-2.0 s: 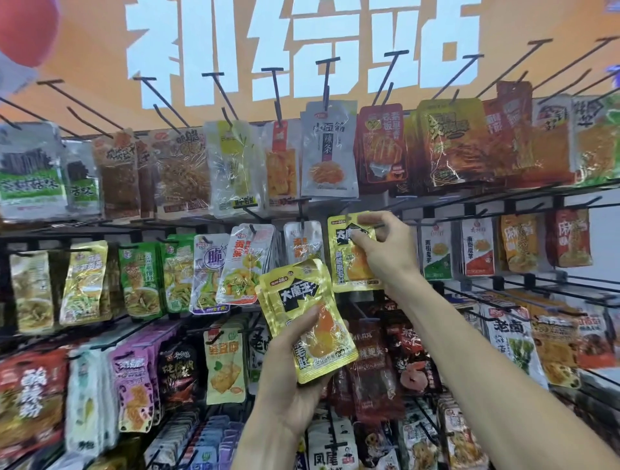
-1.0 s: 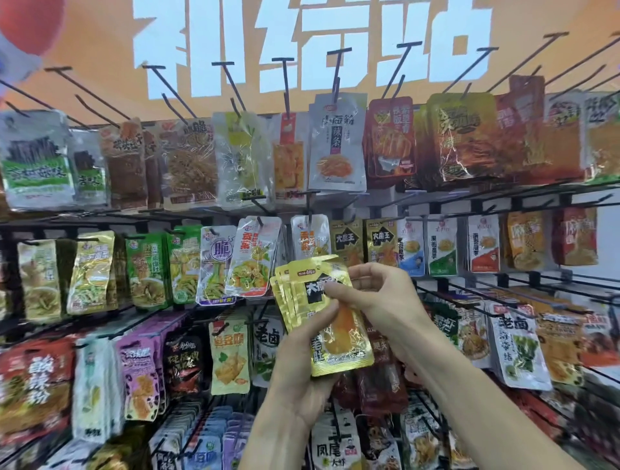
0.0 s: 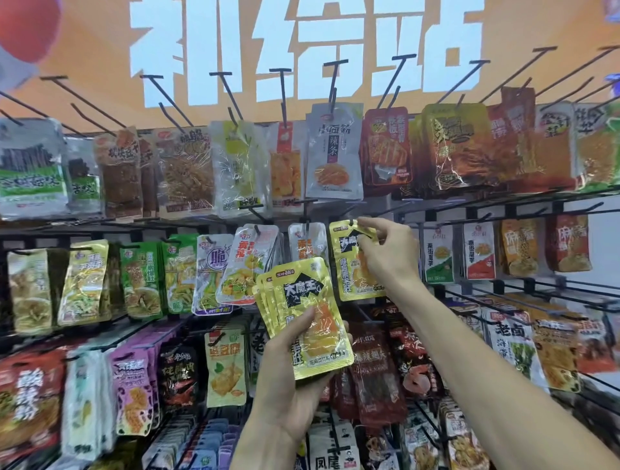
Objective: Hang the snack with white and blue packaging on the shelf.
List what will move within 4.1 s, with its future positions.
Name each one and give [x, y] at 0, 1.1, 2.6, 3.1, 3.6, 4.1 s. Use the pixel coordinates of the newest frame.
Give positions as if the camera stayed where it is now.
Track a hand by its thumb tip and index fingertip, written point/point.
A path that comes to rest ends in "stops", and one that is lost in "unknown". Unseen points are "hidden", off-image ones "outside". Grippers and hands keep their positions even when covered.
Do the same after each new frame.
stack of gold snack packets: [302, 318] [293, 307] [301, 308] [305, 316] [308, 313] [299, 307]
gold snack packet: [356, 259] [345, 245] hidden hidden hidden hidden
gold snack packet: [312, 318] [334, 308] [345, 245] hidden hidden hidden
gold snack packet: hidden hidden [340, 313] [357, 263] [350, 262] [345, 244]
gold snack packet: hidden hidden hidden [312, 317] [315, 313] [341, 307]
left hand: [316, 313]/[328, 307] [317, 303]/[329, 298] [323, 298]/[340, 297] [316, 302]/[333, 304] [323, 301]/[337, 304] [324, 294]/[339, 298]
right hand: [361, 236]/[358, 216] [335, 281]/[345, 268] [333, 286]/[346, 266] [355, 239]/[366, 219] [347, 241]/[359, 229] [334, 282]/[357, 261]

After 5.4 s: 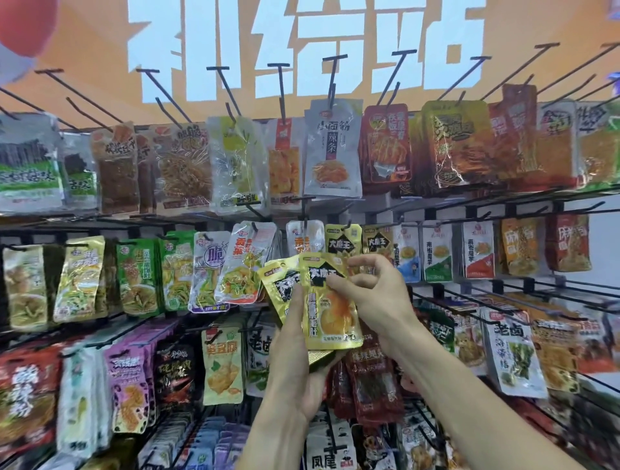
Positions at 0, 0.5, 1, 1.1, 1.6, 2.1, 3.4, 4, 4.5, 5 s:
stack of gold snack packets: [291, 300] [304, 308] [291, 300] [290, 295] [303, 303] [300, 302] [300, 302] [285, 294] [289, 306] [290, 303]
gold snack packet: [329, 300] [354, 257] [342, 242] [342, 242] hidden hidden hidden hidden hidden hidden
gold snack packet: hidden [310, 310] [321, 309] [328, 304] [355, 253] [360, 255] [353, 258] [340, 246] hidden hidden
gold snack packet: hidden hidden hidden hidden [308, 305] [305, 304] [307, 303] [318, 305] [354, 262] [350, 261]
left hand: [310, 284]/[325, 292] [312, 285]/[329, 296] [329, 289]/[327, 288] [316, 284]/[322, 290] [311, 286]/[323, 298] [313, 285]/[324, 295] [314, 287]/[310, 298] [325, 283]/[316, 291] [293, 292]/[318, 307] [292, 287]/[325, 301]
right hand: [329, 277]/[348, 260] [355, 238]/[361, 221] [317, 282]/[329, 274] [326, 278]/[336, 269] [352, 230]/[359, 217] [359, 230]/[363, 213] [352, 231]/[363, 212] [313, 279]/[334, 269] [353, 237]/[363, 219] [347, 241]/[358, 222]

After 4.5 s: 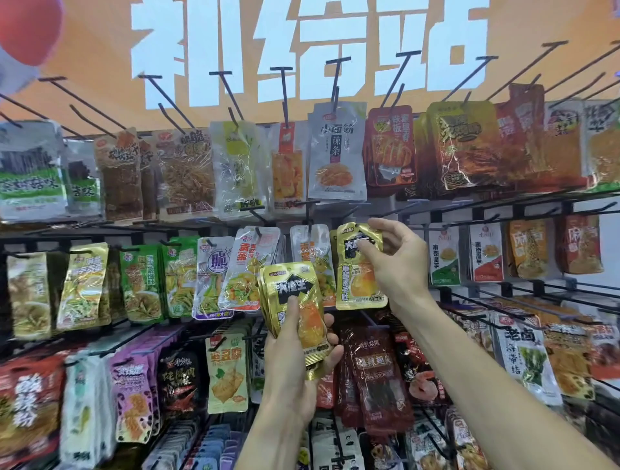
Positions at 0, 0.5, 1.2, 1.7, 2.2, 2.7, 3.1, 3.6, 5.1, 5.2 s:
stack of gold snack packets: [294, 313] [296, 310] [299, 300] [293, 304] [288, 305] [304, 302] [311, 301] [311, 295] hidden hidden
gold snack packet: [360, 266] [356, 266] [346, 238] hidden hidden hidden hidden hidden hidden hidden
gold snack packet: [298, 313] [299, 310] [344, 295] [359, 263] [356, 266] [347, 234] hidden hidden hidden hidden
gold snack packet: hidden hidden hidden [302, 302] [298, 303] [343, 285] [357, 267] [354, 264] hidden hidden
gold snack packet: hidden hidden hidden hidden hidden hidden [317, 301] [320, 293] [356, 263] [356, 267]
left hand: [299, 299]/[324, 314] [297, 293]/[331, 307] [317, 296]/[321, 296] [299, 298]/[296, 297] [288, 292]/[275, 299] [320, 293]/[328, 290] [319, 292]/[309, 290] [319, 287]/[310, 289] [338, 290]/[342, 290] [331, 288]/[333, 286]
right hand: [359, 242]/[368, 223] [352, 245]/[363, 226] [334, 273]/[361, 248] [352, 240]/[365, 215] [348, 248]/[358, 225] [337, 264]/[363, 244] [353, 246]/[369, 232] [345, 243]/[357, 229] [351, 233]/[370, 221] [351, 236]/[367, 222]

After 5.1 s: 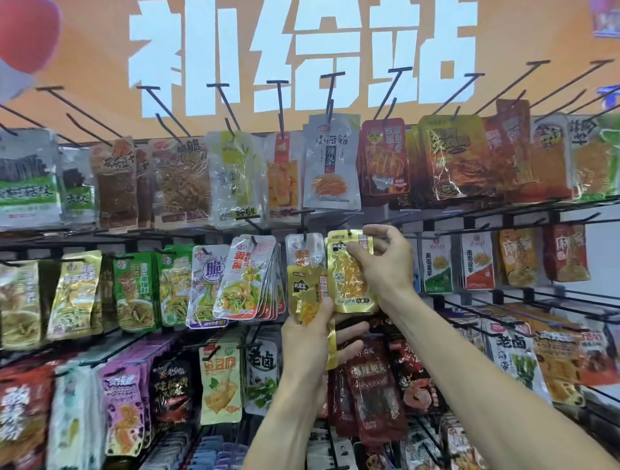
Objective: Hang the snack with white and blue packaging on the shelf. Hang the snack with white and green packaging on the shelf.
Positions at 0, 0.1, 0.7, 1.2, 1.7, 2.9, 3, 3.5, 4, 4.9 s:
gold snack packet: [309, 305] [307, 305] [345, 279] [352, 274] [344, 270] hidden hidden hidden hidden hidden
left hand: [332, 298]/[336, 298] [326, 296]/[327, 294] [352, 264]/[350, 264] [352, 269]/[340, 235] [355, 292]/[344, 255] outside outside outside outside outside
right hand: [345, 242]/[364, 230] [345, 244]/[361, 231] [351, 255]/[362, 247] [353, 248]/[357, 234] [353, 263]/[359, 251] outside outside unknown

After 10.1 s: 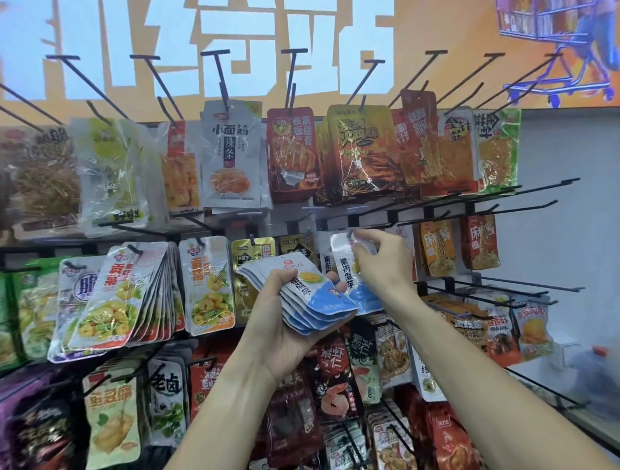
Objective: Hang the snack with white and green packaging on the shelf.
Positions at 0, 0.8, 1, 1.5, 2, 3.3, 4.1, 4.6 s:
white and blue snack packet: [356, 272] [317, 257] [317, 257] [317, 257] hidden hidden hidden hidden
white and blue snack packet: [314, 285] [342, 292] [361, 272] [358, 270] [328, 249] hidden hidden hidden
white and blue snack packet: hidden hidden [308, 308] [297, 310] [315, 306] [346, 269] [316, 261] [316, 261]
white and blue snack packet: hidden hidden hidden hidden hidden [320, 296] [359, 272] [355, 270]
left hand: [302, 270]/[335, 278] [327, 280]/[338, 279] [312, 274]/[326, 292] [306, 281]/[323, 285] [317, 287]/[322, 281] [314, 282]/[323, 279] [307, 283]/[332, 296] [311, 284]/[336, 289]
right hand: [354, 239]/[355, 228] [343, 269]/[354, 254] [364, 252]/[364, 230] [361, 250]/[363, 225] [332, 258]/[342, 248] [345, 257]/[349, 237] [359, 245]/[364, 231] [356, 248]/[360, 232]

